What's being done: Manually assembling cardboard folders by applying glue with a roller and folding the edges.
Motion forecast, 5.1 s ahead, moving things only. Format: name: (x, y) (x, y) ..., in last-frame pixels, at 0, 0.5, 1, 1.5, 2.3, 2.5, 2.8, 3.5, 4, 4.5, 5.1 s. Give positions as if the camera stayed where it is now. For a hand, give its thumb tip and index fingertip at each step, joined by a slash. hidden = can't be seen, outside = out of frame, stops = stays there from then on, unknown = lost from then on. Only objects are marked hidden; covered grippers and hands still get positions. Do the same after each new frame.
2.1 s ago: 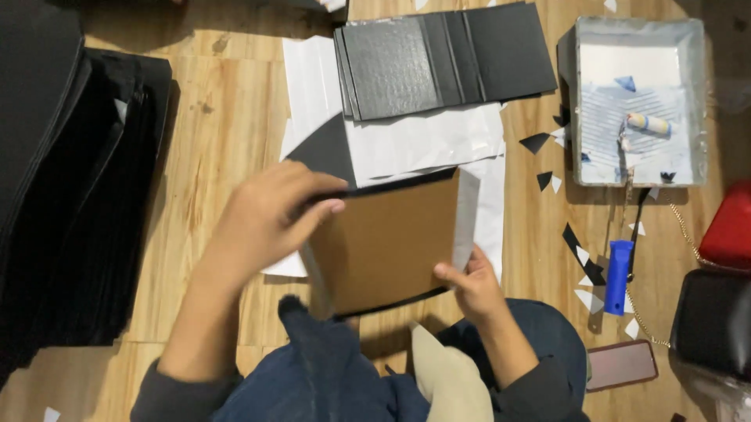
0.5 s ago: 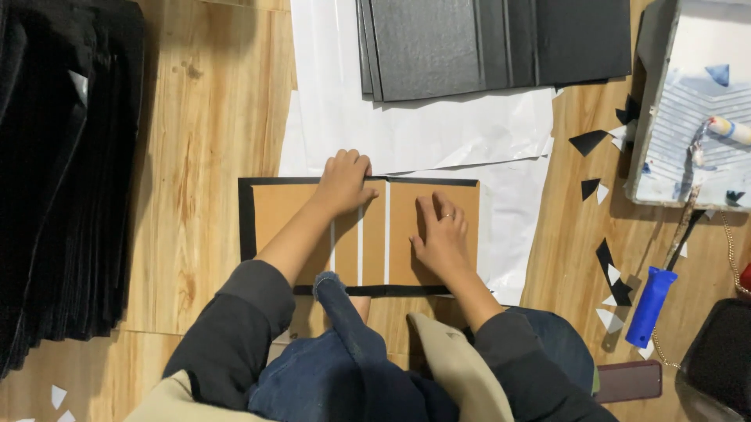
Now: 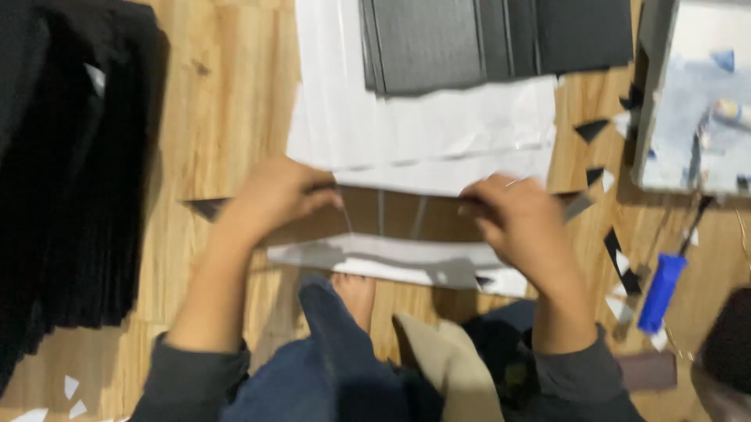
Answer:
black-covered cardboard folder: (385, 215) (385, 181) (383, 176) (385, 176) (397, 179) (393, 225) (374, 228) (371, 220) stops
left hand: (335, 199)/(336, 188) (339, 240)/(365, 219) (362, 256)/(388, 236) (331, 235)/(346, 204) (281, 192)/(301, 173) (272, 197)/(274, 191) (323, 174)/(324, 163) (400, 169)/(403, 166) (403, 172)/(401, 171) (396, 176)/(393, 157) (400, 170)/(398, 169)
right hand: (474, 221)/(460, 199) (439, 255)/(430, 236) (427, 242)/(432, 218) (496, 223)/(502, 223) (572, 217)/(561, 204) (649, 210)/(578, 210) (487, 222)/(487, 230) (418, 181)/(429, 172) (419, 180)/(425, 171) (415, 172)/(420, 172) (421, 169)/(425, 171)

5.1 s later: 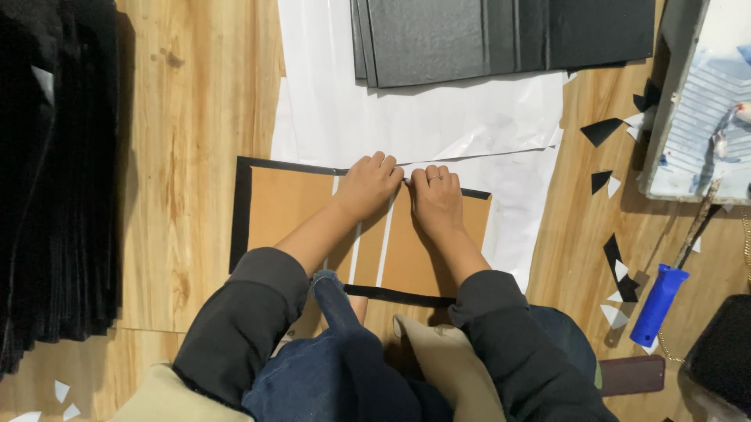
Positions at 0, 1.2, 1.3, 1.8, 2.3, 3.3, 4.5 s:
left hand: (392, 179)/(390, 179) (409, 230)/(421, 211) (409, 241)/(422, 212) (414, 250)/(427, 211) (414, 249)/(426, 211) (414, 250)/(427, 213) (372, 178)/(367, 178)
right hand: (413, 180)/(418, 183) (435, 193)/(437, 192) (436, 190)/(437, 192) (447, 192)/(450, 189) (447, 197)/(455, 186) (469, 196)/(470, 199) (460, 192)/(460, 189)

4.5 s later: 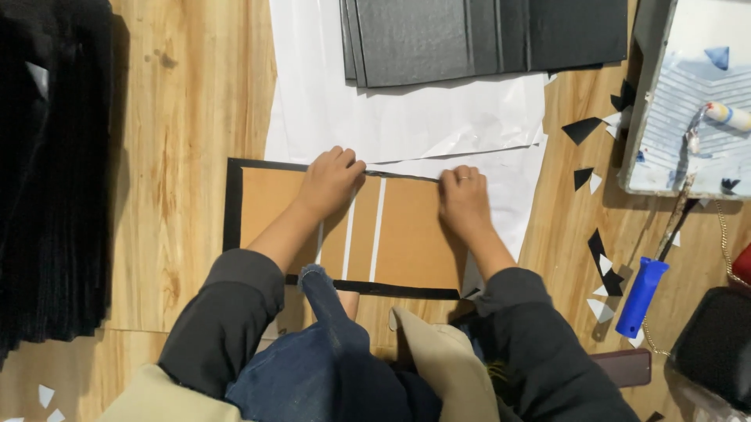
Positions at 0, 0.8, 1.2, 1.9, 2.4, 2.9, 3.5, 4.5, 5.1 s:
left hand: (360, 174)/(356, 174) (364, 231)/(359, 190) (359, 243)/(357, 194) (353, 229)/(345, 191) (341, 223)/(345, 195) (340, 219)/(334, 168) (335, 178)/(326, 176) (321, 175)/(318, 175) (330, 176)/(332, 172)
right hand: (446, 187)/(446, 185) (370, 179)/(374, 180) (362, 180)/(366, 179) (353, 182)/(356, 177) (348, 184)/(347, 177) (346, 180)/(348, 182) (349, 180)/(350, 180) (323, 215)/(329, 192) (366, 196)/(370, 182)

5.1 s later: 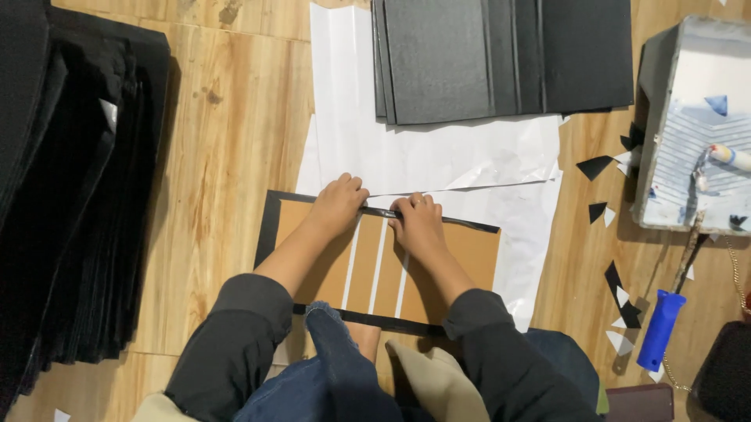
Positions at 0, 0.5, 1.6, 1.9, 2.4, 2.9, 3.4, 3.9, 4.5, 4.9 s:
left hand: (357, 204)/(359, 201) (376, 238)/(376, 208) (332, 214)/(332, 209) (337, 213)/(335, 210) (384, 228)/(384, 220) (421, 260)/(433, 219) (419, 259)/(430, 223) (422, 255)/(447, 222) (424, 247)/(446, 226) (431, 237)/(443, 220)
right hand: (390, 224)/(395, 211) (392, 226)/(398, 217) (357, 261)/(345, 239) (356, 262)/(343, 239) (429, 246)/(421, 218) (446, 247)/(451, 225) (455, 249)/(484, 225) (486, 230)/(484, 230) (485, 251)/(485, 236) (587, 245)/(591, 237)

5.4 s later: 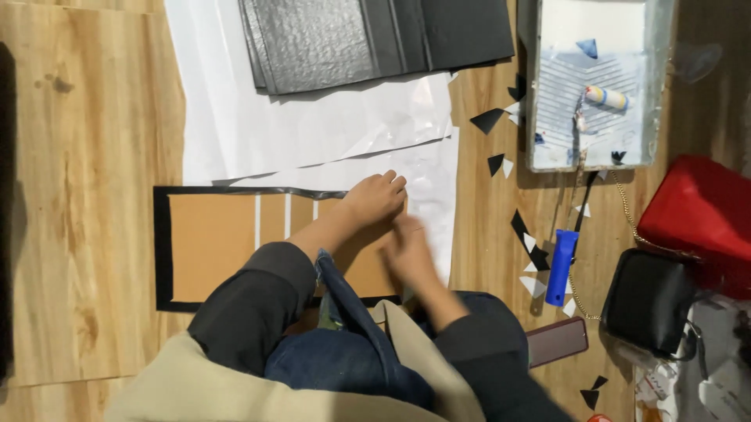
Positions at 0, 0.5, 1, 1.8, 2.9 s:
left hand: (390, 201)/(397, 193) (393, 191)/(388, 188) (399, 194)/(399, 187) (388, 216)/(395, 205) (292, 219)/(301, 212)
right hand: (382, 242)/(390, 213) (369, 261)/(383, 228) stops

